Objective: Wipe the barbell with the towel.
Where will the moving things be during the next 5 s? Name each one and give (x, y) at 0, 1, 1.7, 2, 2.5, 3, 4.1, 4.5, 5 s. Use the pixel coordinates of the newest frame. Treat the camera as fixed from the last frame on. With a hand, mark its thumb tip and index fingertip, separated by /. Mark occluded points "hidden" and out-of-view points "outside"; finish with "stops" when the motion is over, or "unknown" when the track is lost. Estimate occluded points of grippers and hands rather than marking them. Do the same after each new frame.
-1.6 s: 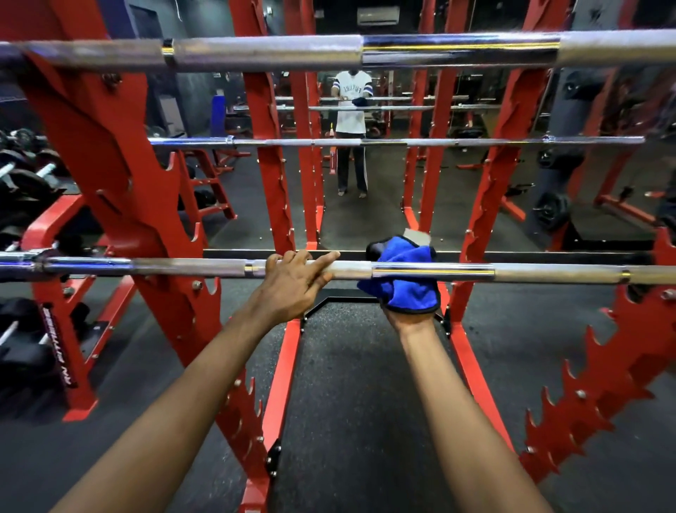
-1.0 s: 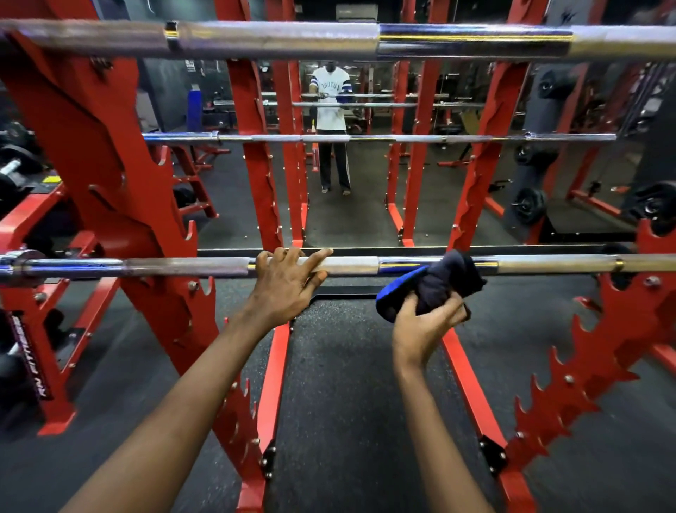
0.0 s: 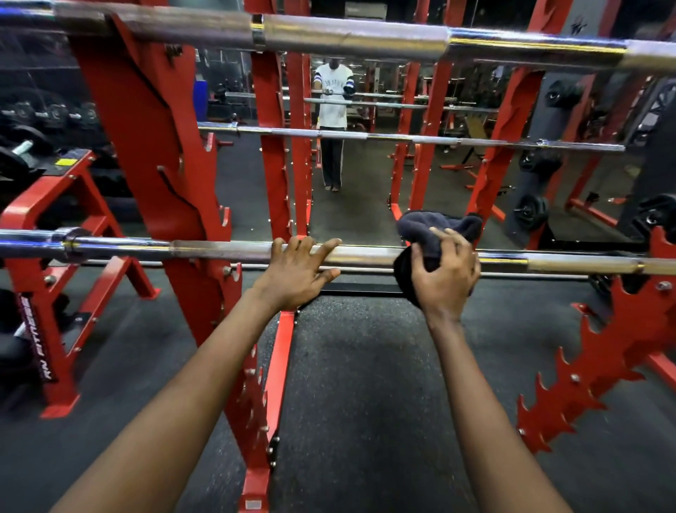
blue and dark grey towel: (434, 245) (381, 240) (344, 240) (308, 240) (269, 239) (250, 239) (240, 281) (196, 253) (132, 235)
left hand: (334, 268)/(334, 238) (318, 265)/(317, 232) (257, 252)/(252, 239) (250, 257)/(245, 241) (192, 269)/(195, 236) (160, 264)/(167, 234) (128, 246)/(142, 231) (102, 241)/(120, 221) (68, 247)/(71, 213)
right hand: (416, 247)/(434, 234) (372, 249)/(387, 230) (335, 250)/(347, 228) (292, 257)/(303, 234) (259, 262)/(263, 232) (253, 275)/(255, 241) (239, 279)/(249, 268) (173, 277)/(197, 246) (100, 262)/(116, 238)

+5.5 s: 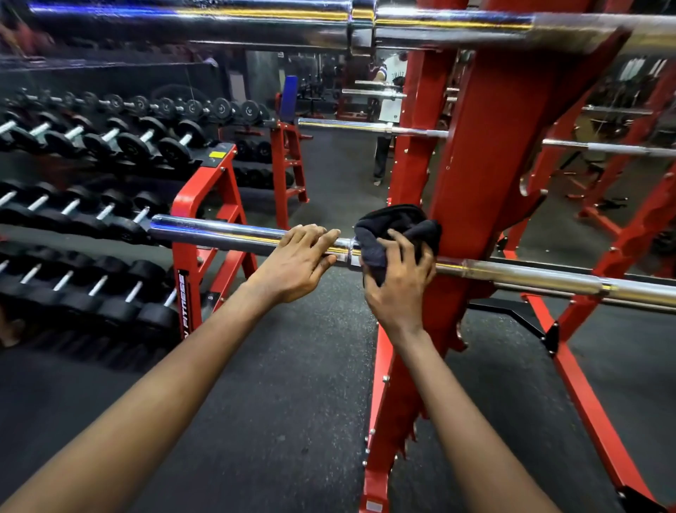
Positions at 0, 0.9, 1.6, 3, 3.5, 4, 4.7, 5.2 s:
blue and dark grey towel: (395, 238) (355, 234) (293, 225) (303, 237) (291, 255) (278, 272) (222, 215) (184, 211)
left hand: (333, 257)/(335, 232) (266, 240)/(268, 219) (242, 239)/(245, 219) (213, 234)/(222, 215) (196, 236)/(208, 215) (185, 231)/(192, 209) (148, 253)/(152, 210) (122, 214)/(155, 209)
right hand: (365, 266)/(381, 245) (328, 264)/(342, 231) (269, 238)/(288, 222) (276, 270)/(305, 235) unknown

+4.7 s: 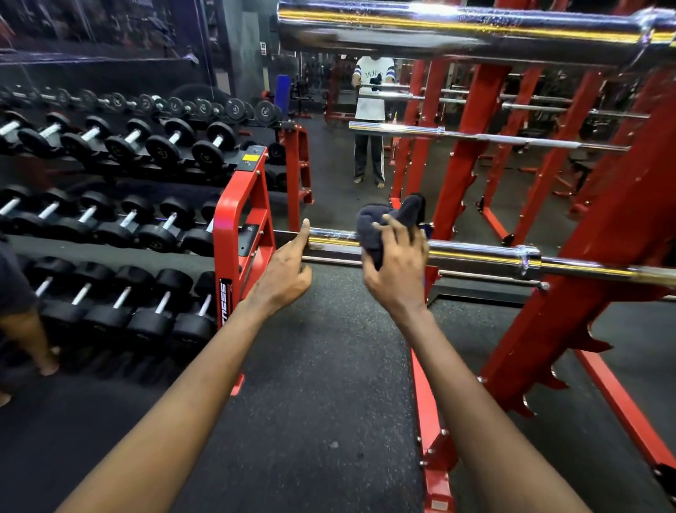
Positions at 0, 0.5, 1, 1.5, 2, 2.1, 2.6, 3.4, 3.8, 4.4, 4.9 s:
blue and dark grey towel: (391, 227) (345, 224) (349, 264) (344, 279) (339, 280) (340, 283) (366, 264) (359, 10) (370, 2) (332, 3) (409, 76)
left hand: (305, 268)/(305, 222) (299, 229)/(309, 221) (302, 216)/(315, 223) (315, 241)/(315, 222) (322, 240)/(318, 223) (323, 241)/(319, 224) (326, 201)/(318, 183) (271, 0)/outside outside outside outside/(337, 2)
right hand: (365, 252)/(378, 229) (326, 258)/(333, 222) (342, 300)/(345, 272) (361, 273)/(368, 266) (354, 267)/(341, 260) (355, 270)/(348, 264) (388, 231)/(393, 223) (321, 50)/outside (317, 27)/outside (303, 43)/outside (377, 89)/(406, 64)

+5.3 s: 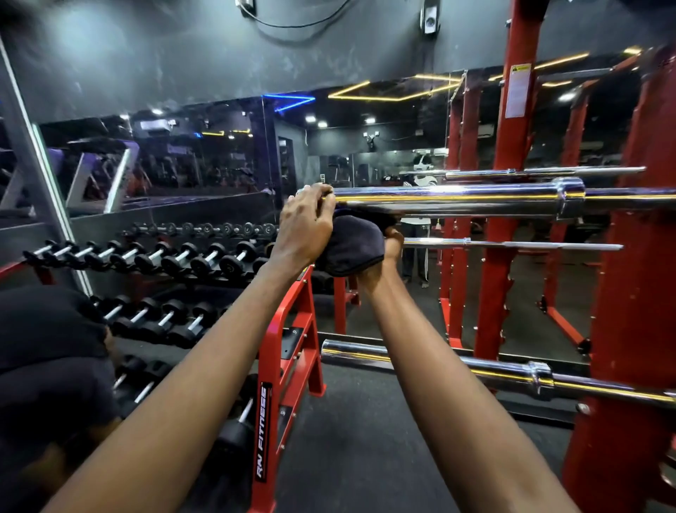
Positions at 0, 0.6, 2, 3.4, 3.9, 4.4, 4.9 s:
blue and dark grey towel: (355, 241) (387, 265) (490, 212) (630, 217) outside outside outside
left hand: (325, 198)/(331, 201) (370, 204)/(355, 195) (401, 196)/(401, 170) (581, 184)/(574, 178) (579, 181)/(575, 182) (583, 181)/(583, 179) (653, 204)/(633, 185)
right hand: (387, 232)/(355, 228) (413, 231)/(401, 231) (477, 199)/(484, 180) (604, 224)/(608, 181) outside outside outside

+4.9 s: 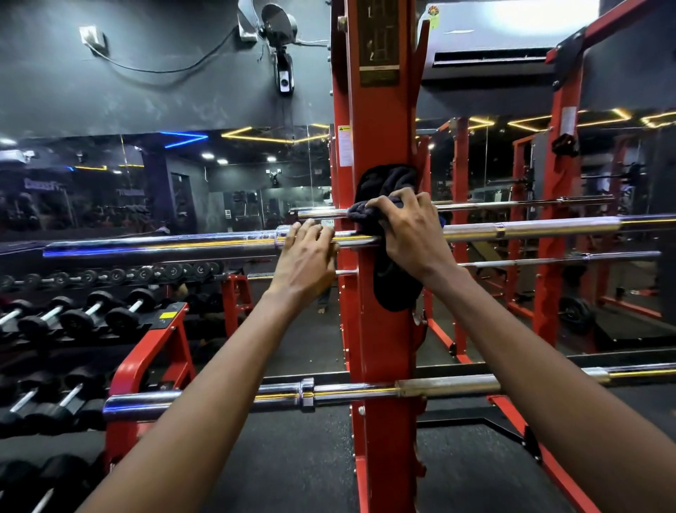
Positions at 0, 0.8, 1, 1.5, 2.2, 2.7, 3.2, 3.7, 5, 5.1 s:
blue and dark grey towel: (393, 227) (458, 245) (479, 248) (491, 248) (504, 229) (463, 267) (492, 277) (550, 229) (557, 218) (559, 221)
left hand: (336, 245)/(333, 230) (393, 237)/(391, 221) (405, 236)/(397, 225) (402, 234)/(395, 224) (440, 235)/(446, 220) (444, 232)/(450, 217) (444, 235)/(462, 217) (469, 227)/(475, 218) (485, 224)/(488, 216) (485, 224)/(488, 216)
right hand: (393, 220)/(381, 204) (437, 240)/(434, 218) (467, 229)/(471, 211) (488, 226)/(497, 207) (487, 242)/(513, 221) (496, 240)/(479, 234) (512, 255)/(508, 257) (546, 216)/(544, 201) (544, 241)/(562, 185) (545, 259)/(558, 193)

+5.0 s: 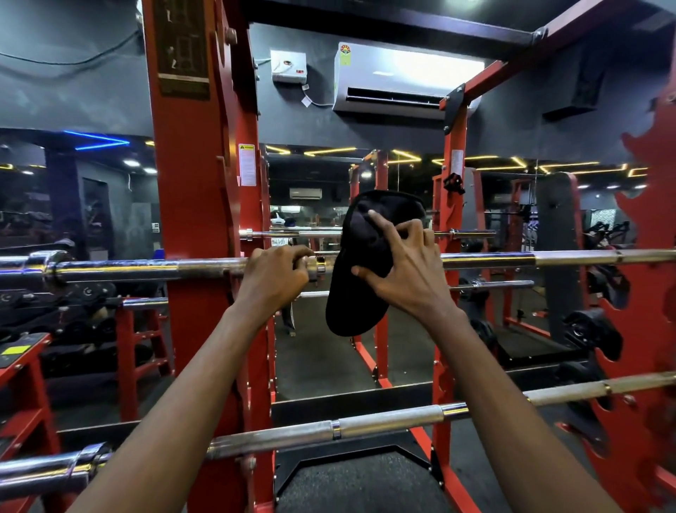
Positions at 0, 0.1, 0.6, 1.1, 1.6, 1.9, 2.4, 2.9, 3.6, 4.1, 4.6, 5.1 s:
blue and dark grey towel: (370, 254) (373, 257) (402, 268) (414, 259) (427, 263) (403, 262) (443, 267) (466, 266) (480, 269) (468, 300) (471, 309) (496, 273)
left hand: (303, 257)/(313, 248) (304, 257)/(313, 248) (309, 256)/(317, 253) (311, 257)/(318, 250) (340, 251)/(334, 265) (348, 248)/(337, 268) (352, 246)/(339, 265) (350, 245)/(337, 272) (415, 240)/(396, 258) (416, 238)/(396, 259) (414, 239)/(394, 257) (432, 240)/(417, 253)
right hand: (357, 277)/(375, 221) (358, 297)/(374, 228) (388, 261)/(408, 238) (409, 252)/(424, 229) (417, 266)/(426, 241) (389, 279)/(400, 245) (422, 268)/(435, 237) (450, 257)/(463, 238) (468, 267)/(502, 253) (475, 294)/(476, 292) (481, 289)/(475, 296) (495, 276)/(493, 245)

